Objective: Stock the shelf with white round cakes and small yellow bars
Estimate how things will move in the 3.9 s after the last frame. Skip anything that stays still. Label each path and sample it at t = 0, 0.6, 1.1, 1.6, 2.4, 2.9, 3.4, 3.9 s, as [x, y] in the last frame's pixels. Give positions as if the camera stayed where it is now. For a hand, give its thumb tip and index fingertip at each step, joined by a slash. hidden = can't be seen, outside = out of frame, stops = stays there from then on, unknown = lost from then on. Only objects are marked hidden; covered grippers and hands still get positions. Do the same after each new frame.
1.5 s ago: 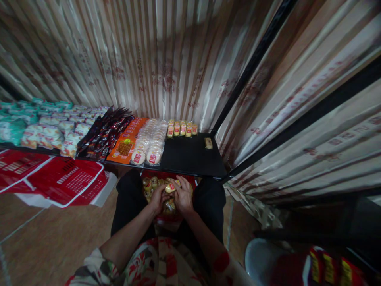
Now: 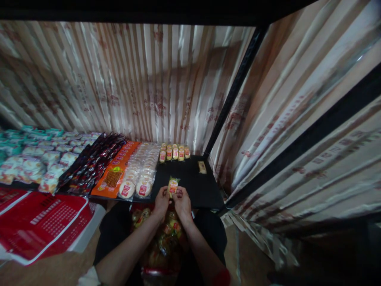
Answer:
small yellow wrapped bar: [173, 188] [170, 177] [171, 166] [170, 158] stops
left hand: [170, 193]/[170, 189] [170, 184]/[170, 179] [173, 170]/[171, 167] [172, 163]/[170, 160] [168, 164]/[168, 161] [168, 164]/[168, 161] [170, 164]/[170, 161] [170, 167]/[171, 166]
right hand: [174, 194]/[175, 190] [175, 181]/[173, 179] [175, 169]/[174, 168] [174, 162]/[173, 162] [172, 160]/[172, 159] [172, 161]/[172, 159] [173, 162]/[172, 161] [173, 167]/[172, 164]

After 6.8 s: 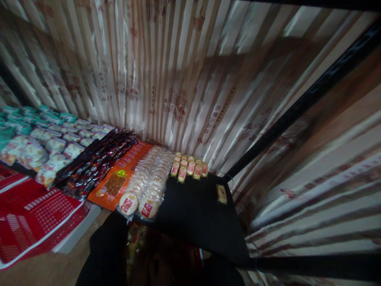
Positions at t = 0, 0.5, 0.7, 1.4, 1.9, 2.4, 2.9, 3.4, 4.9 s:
small yellow wrapped bar: hidden hidden [152, 263] [148, 269] [153, 264] [167, 238] [174, 221] [178, 213] [174, 176]
right hand: [150, 258]/[150, 251] [158, 262]/[154, 263] [155, 261]/[153, 263] [160, 260]/[159, 251] [164, 256]/[163, 245] [171, 242]/[175, 229] [179, 224]/[181, 211] [178, 220]/[181, 209] [170, 189]/[169, 180]

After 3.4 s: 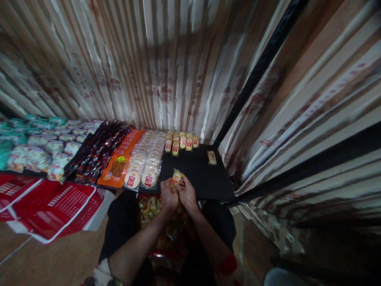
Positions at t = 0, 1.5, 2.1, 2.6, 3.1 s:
small yellow wrapped bar: [176, 179] [168, 152] [167, 151] stops
left hand: [172, 186]/[172, 180] [176, 159]/[173, 156] [174, 157]/[172, 154] [170, 156]/[169, 152] [170, 154]/[170, 151]
right hand: [176, 183]/[178, 175] [166, 163]/[164, 156] [170, 158]/[168, 152] [173, 157]/[173, 150] [176, 155]/[177, 148]

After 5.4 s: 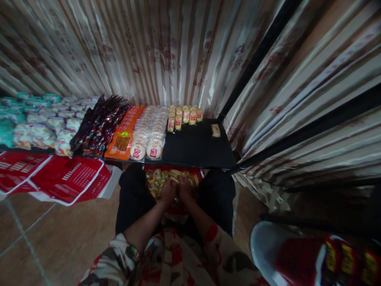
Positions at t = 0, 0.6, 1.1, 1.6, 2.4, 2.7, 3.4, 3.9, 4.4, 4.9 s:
small yellow wrapped bar: hidden hidden hidden [174, 177] [180, 178] [183, 171] [186, 156] [188, 146] [191, 137] [191, 128]
right hand: [179, 183]/[177, 178] [181, 184]/[179, 182] [179, 184]/[176, 181] [180, 182]/[177, 177] [182, 174]/[178, 170] [183, 165]/[182, 160] [187, 159]/[187, 154] [189, 150]/[188, 145] [192, 141]/[191, 136] [192, 134]/[193, 129]

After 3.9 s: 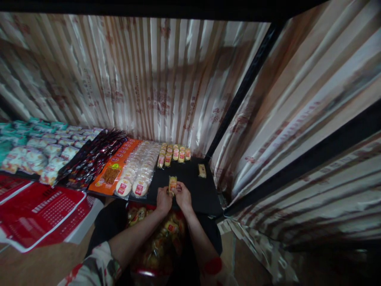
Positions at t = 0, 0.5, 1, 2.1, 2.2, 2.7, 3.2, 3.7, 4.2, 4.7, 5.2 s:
small yellow wrapped bar: [173, 185] [176, 176] [177, 167] [175, 158] stops
left hand: [170, 192]/[170, 188] [172, 182]/[174, 180] [174, 171]/[175, 169] [176, 165]/[177, 163] stops
right hand: [174, 189]/[174, 184] [178, 180]/[178, 174] [178, 172]/[180, 167] [178, 165]/[177, 162] [177, 165]/[175, 163] [181, 162]/[181, 160] [180, 161]/[181, 157] [180, 161]/[180, 157] [180, 165]/[179, 161] [178, 183]/[176, 175] [162, 222]/[155, 217]

